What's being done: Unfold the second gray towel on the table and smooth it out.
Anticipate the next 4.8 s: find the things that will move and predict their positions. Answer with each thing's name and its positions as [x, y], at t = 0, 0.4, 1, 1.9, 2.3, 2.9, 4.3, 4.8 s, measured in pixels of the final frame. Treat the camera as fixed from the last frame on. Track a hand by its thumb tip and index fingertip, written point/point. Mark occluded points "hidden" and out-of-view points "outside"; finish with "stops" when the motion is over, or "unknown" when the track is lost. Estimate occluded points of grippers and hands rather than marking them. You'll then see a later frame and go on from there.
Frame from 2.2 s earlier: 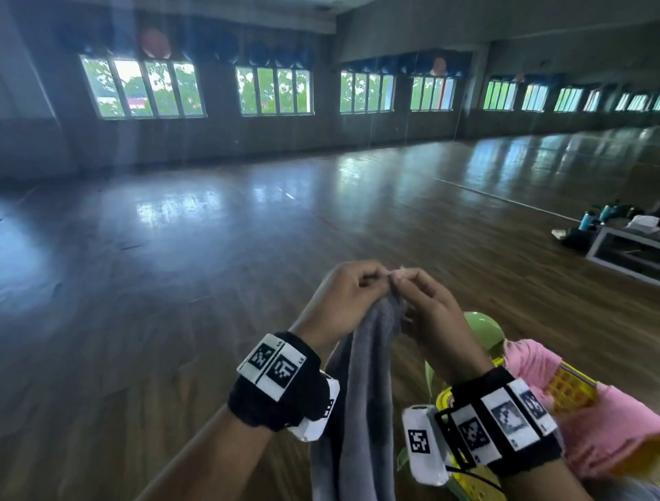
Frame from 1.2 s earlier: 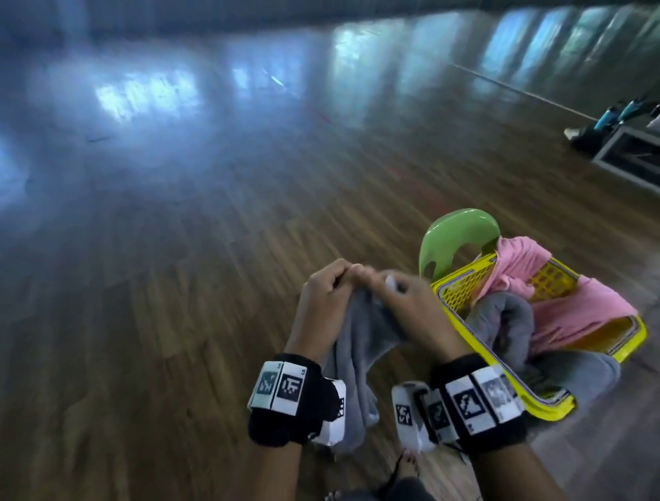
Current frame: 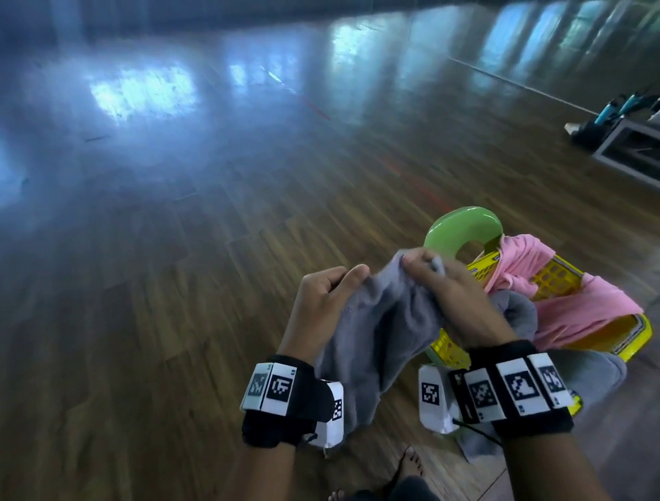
gray towel: [371, 336] [382, 332] [381, 358] outside outside outside outside outside
left hand: [365, 266]/[351, 301] [364, 270]/[341, 306] [377, 268]/[362, 301] outside outside outside outside outside
right hand: [401, 256]/[395, 267] [418, 251]/[414, 258] [372, 297]/[370, 295] outside outside outside outside outside

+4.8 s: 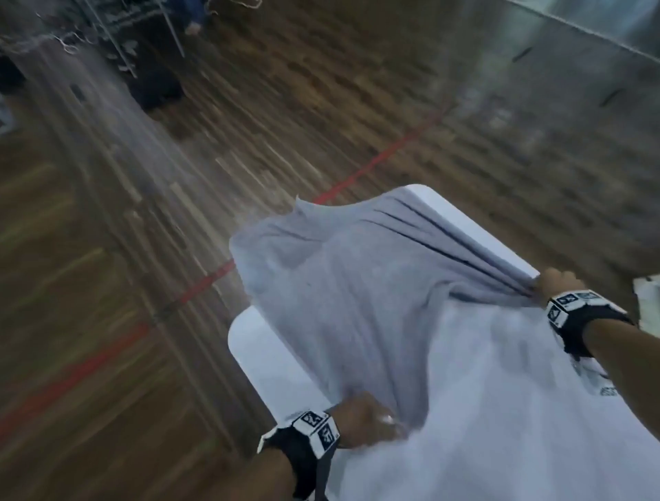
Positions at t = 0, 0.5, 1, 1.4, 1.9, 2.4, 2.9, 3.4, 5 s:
gray towel: [361, 289] [404, 333] [440, 380] [510, 441] outside outside outside outside hidden
left hand: [408, 434]/[389, 441] [414, 460]/[399, 374] outside/[508, 482] outside outside outside outside outside unknown
right hand: [534, 295]/[542, 294] [439, 339]/[454, 299] [515, 418]/[515, 369] outside/[624, 466] outside outside outside outside unknown

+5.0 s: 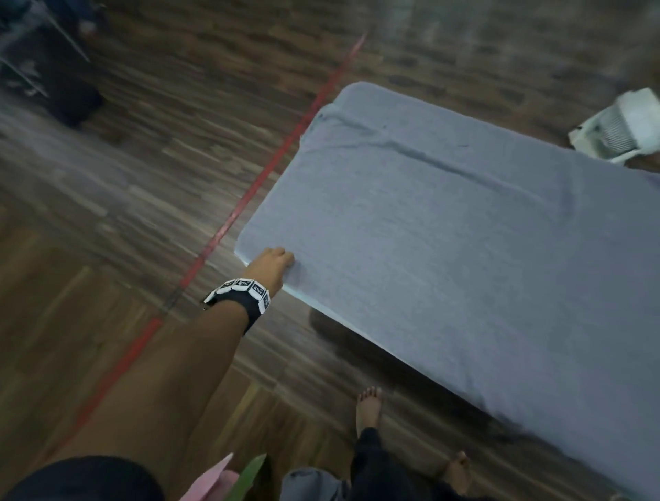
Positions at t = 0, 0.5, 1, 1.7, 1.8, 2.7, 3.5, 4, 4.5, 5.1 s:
gray towel: hidden hidden [461, 250] [461, 250] [461, 250] [461, 250] [461, 250] [461, 250] [461, 250] [634, 255]

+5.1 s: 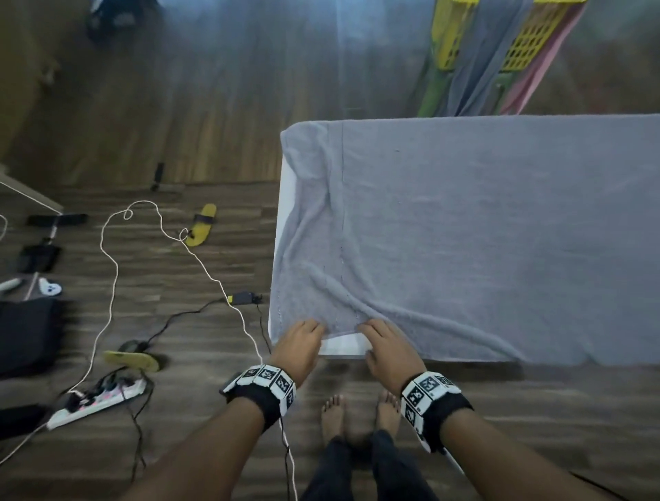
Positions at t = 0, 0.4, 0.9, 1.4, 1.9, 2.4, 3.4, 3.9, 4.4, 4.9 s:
gray towel: [505, 238] [501, 238] [505, 239] [522, 244] [525, 251] [510, 242] hidden hidden [436, 243] [436, 243]
left hand: [311, 355]/[321, 342] [318, 334]/[323, 332] [298, 336]/[305, 332] [278, 362]/[298, 354] [272, 383]/[294, 373] unknown
right hand: [372, 355]/[358, 332] [368, 348]/[362, 331] [400, 352]/[395, 340] [475, 366]/[470, 358] [470, 393]/[461, 384] unknown

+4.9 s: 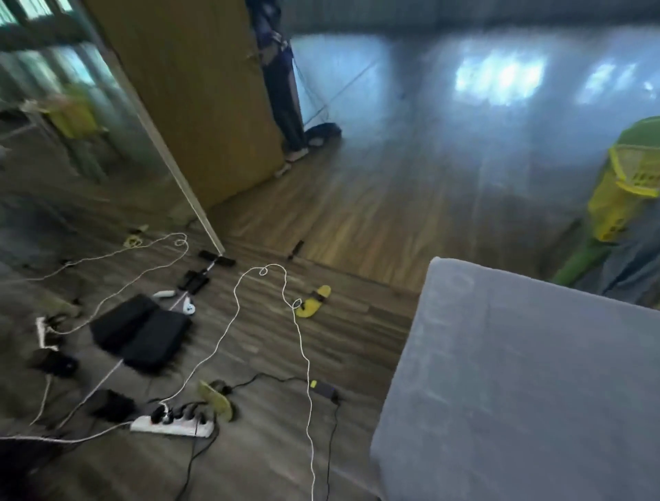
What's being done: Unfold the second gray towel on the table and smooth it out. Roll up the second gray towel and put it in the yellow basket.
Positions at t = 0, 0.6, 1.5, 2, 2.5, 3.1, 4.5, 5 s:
gray towel: [547, 398] [547, 398] [547, 398] [547, 398] [562, 395] [609, 387] [592, 358] [584, 357]

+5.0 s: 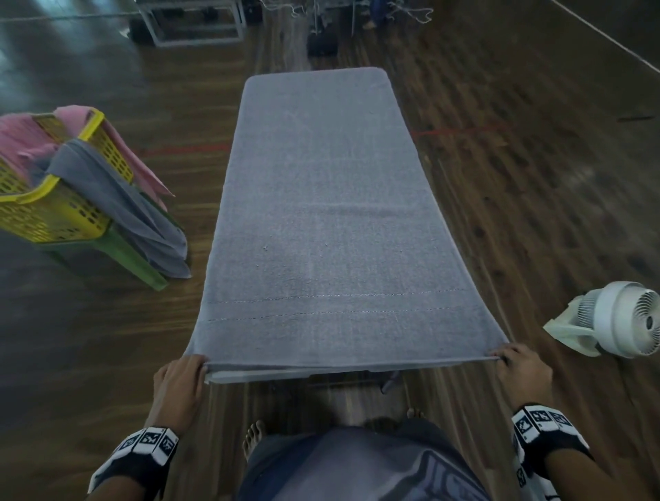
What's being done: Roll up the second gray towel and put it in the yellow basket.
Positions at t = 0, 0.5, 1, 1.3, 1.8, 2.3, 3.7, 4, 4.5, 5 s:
gray towel: [325, 212] [325, 208] [325, 206] [325, 206] [326, 207] [325, 208] [323, 193] [324, 189] [323, 183] [324, 183]
left hand: [204, 366]/[211, 372] [197, 360]/[206, 363] [198, 363]/[203, 364] [202, 370]/[202, 363] [208, 384]/[209, 367] [194, 366]/[203, 369] [224, 360]/[231, 343] [223, 352]/[230, 338] [225, 339]/[233, 322] [226, 326]/[234, 317]
right hand: [504, 372]/[496, 363] [494, 341]/[483, 338] [479, 335]/[478, 336] [469, 345]/[468, 339] [472, 360]/[466, 345] [476, 350]/[474, 346] [447, 349]/[442, 331] [447, 334]/[439, 323] [443, 319]/[437, 312] [445, 313]/[435, 304]

